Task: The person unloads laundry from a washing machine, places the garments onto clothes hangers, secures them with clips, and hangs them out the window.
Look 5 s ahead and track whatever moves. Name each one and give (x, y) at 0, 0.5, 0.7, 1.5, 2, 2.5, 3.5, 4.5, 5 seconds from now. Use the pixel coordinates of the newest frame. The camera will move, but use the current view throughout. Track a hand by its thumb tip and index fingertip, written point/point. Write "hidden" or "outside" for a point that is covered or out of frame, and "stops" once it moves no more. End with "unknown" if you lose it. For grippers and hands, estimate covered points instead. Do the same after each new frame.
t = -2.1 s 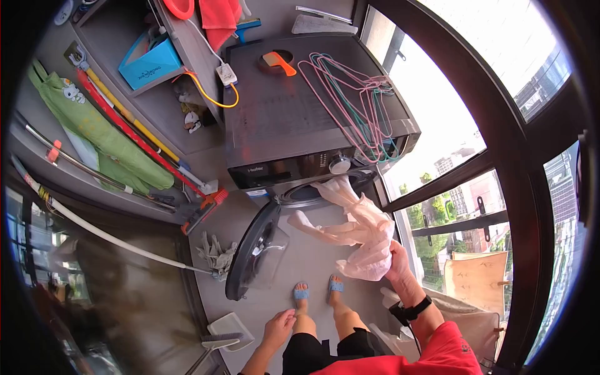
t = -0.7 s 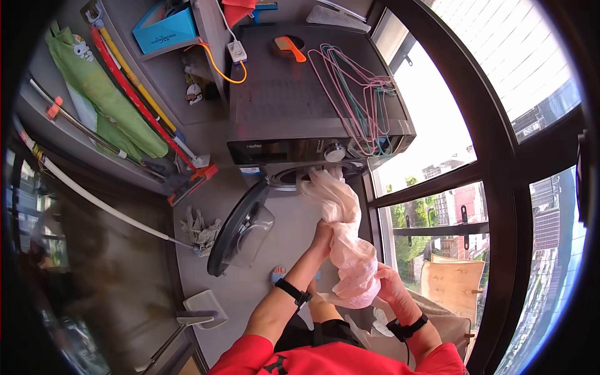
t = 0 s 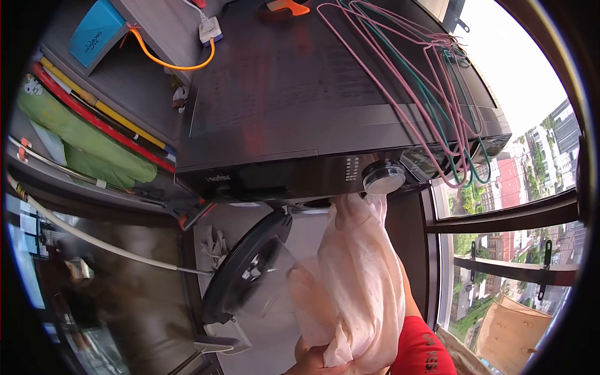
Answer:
pale pink shirt: (361, 281) (350, 328) (306, 373) hidden hidden hidden hidden hidden hidden
left hand: (346, 365)/(348, 342) outside outside unknown
right hand: (381, 213)/(374, 213) (387, 249)/(379, 244) (417, 272)/(408, 260) unknown

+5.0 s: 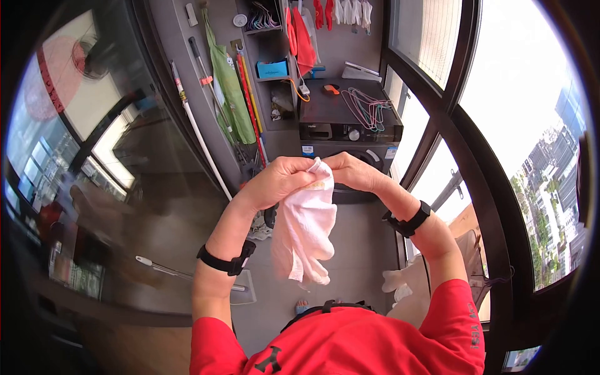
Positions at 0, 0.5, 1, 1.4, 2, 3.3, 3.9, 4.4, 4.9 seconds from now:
pale pink shirt: (306, 223) (316, 211) (332, 200) (313, 194) (306, 202) (312, 169) (245, 199) (212, 233) (232, 238)
pink wire hanger: hidden hidden hidden hidden hidden (363, 96) (352, 147) (305, 226) (253, 218)
left hand: (314, 177)/(326, 176) (266, 200)/(263, 190) (268, 198)/(258, 191) (266, 197)/(263, 185) (266, 228)/(267, 222) (265, 161)/(264, 167) (211, 179)/(215, 177) (202, 192)/(210, 185) (214, 210)/(221, 193)
right hand: (321, 179)/(309, 175) (339, 132)/(340, 144) (387, 114)/(385, 122) (372, 120)/(371, 127) (312, 165)/(314, 167) (370, 107)/(369, 110) (384, 174)/(380, 175) (373, 249)/(369, 247) (361, 221)/(329, 215)

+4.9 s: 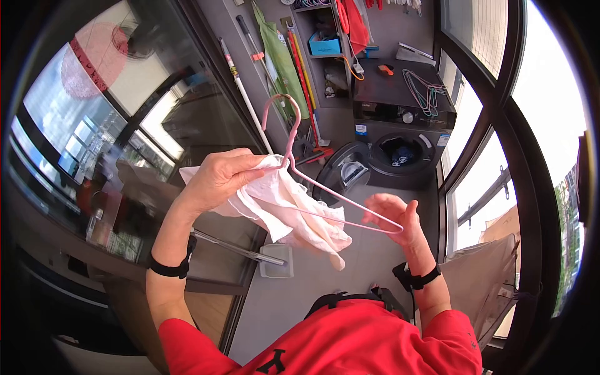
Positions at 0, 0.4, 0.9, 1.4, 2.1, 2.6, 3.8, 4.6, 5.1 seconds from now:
pale pink shirt: (277, 206) (290, 221) (301, 224) (345, 210) (459, 228) (494, 235) (490, 268) (484, 269) (487, 261)
pink wire hanger: (300, 187) (283, 193) (272, 197) (320, 181) (444, 188) (514, 226) (517, 269) stops
left hand: (261, 177)/(270, 161) (245, 178)/(253, 163) (243, 190)/(248, 182) (306, 191)/(307, 183) (425, 181)/(432, 175) (497, 199)/(506, 197) (485, 253)/(484, 250) (474, 255)/(474, 254) (470, 247)/(472, 248)
right hand: (408, 203)/(377, 193) (349, 223)/(346, 211) (405, 187)/(400, 188) (349, 252)/(350, 247) (489, 260)/(506, 244) (508, 269)/(517, 261) (475, 274)/(470, 280) (463, 279)/(462, 283) (460, 269)/(464, 268)

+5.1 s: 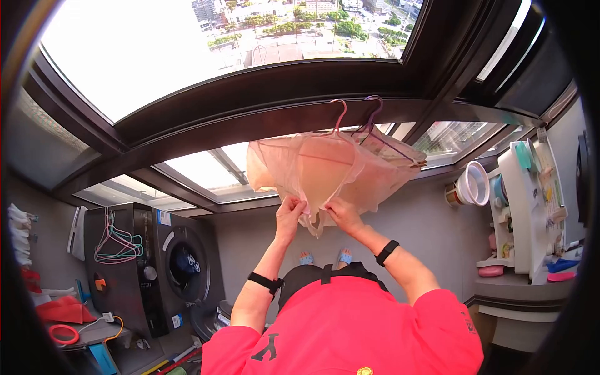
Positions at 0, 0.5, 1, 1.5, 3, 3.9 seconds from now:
pale pink shirt: (317, 173) (313, 177) (305, 180) (306, 179) (304, 183) (326, 185)
left hand: (303, 203)/(302, 199) (300, 205)/(296, 197) (302, 203)/(301, 199) (307, 200)/(305, 194) (314, 204)/(311, 200) (267, 148)/(260, 134)
right hand: (329, 210)/(327, 206) (332, 193)/(328, 190) (320, 200)/(320, 199) (317, 203)/(316, 202) (316, 202)/(318, 201) (379, 164)/(379, 160)

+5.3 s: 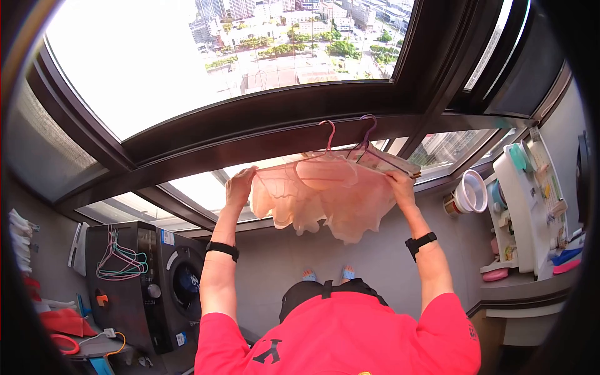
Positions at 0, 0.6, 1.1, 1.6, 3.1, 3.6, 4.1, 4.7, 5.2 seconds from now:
pale pink shirt: (323, 195) (304, 202) (263, 294) stops
wooden clothespin: hidden hidden hidden hidden hidden hidden hidden (207, 359) (336, 254)
left hand: (254, 173)/(255, 169) (245, 192)/(242, 183) (265, 344)/(261, 340) outside unknown
right hand: (388, 177)/(387, 173) (381, 189)/(380, 180) (293, 266)/(291, 266) (169, 359)/(167, 359) unknown

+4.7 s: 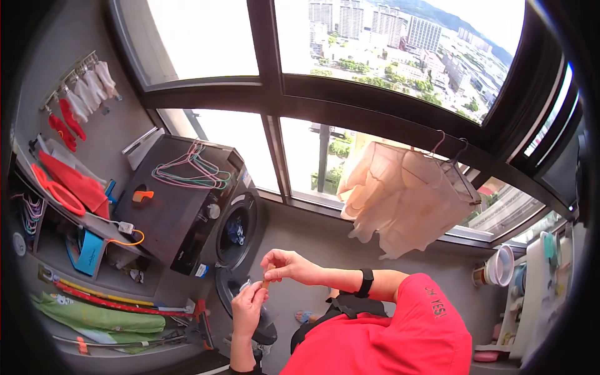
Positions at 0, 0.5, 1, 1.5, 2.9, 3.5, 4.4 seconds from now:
pale pink shirt: (403, 199) (403, 199) (454, 182) (453, 184) (447, 193) (468, 191) hidden
wooden clothespin: (268, 277) (422, 221) (451, 176) (444, 178) (444, 177) (444, 177) hidden
white patterned shirt: (461, 187) (461, 187) (461, 187) (461, 187) (486, 219) (489, 282) (544, 276)
purple wire hanger: (454, 160) (454, 160) (454, 160) (454, 160) (507, 185) (530, 274) (569, 261)
left hand: (264, 290)/(261, 283) (420, 226)/(419, 221) (441, 174)/(449, 164) (441, 174)/(443, 171) (439, 165)/(439, 163) (499, 240)/(500, 235) (567, 268)/(565, 269)
right hand: (267, 274)/(265, 269) (438, 215)/(432, 214) (459, 177)/(459, 174) (451, 178)/(450, 178) (508, 195)/(511, 196) (524, 281)/(521, 286) (550, 282)/(555, 272)

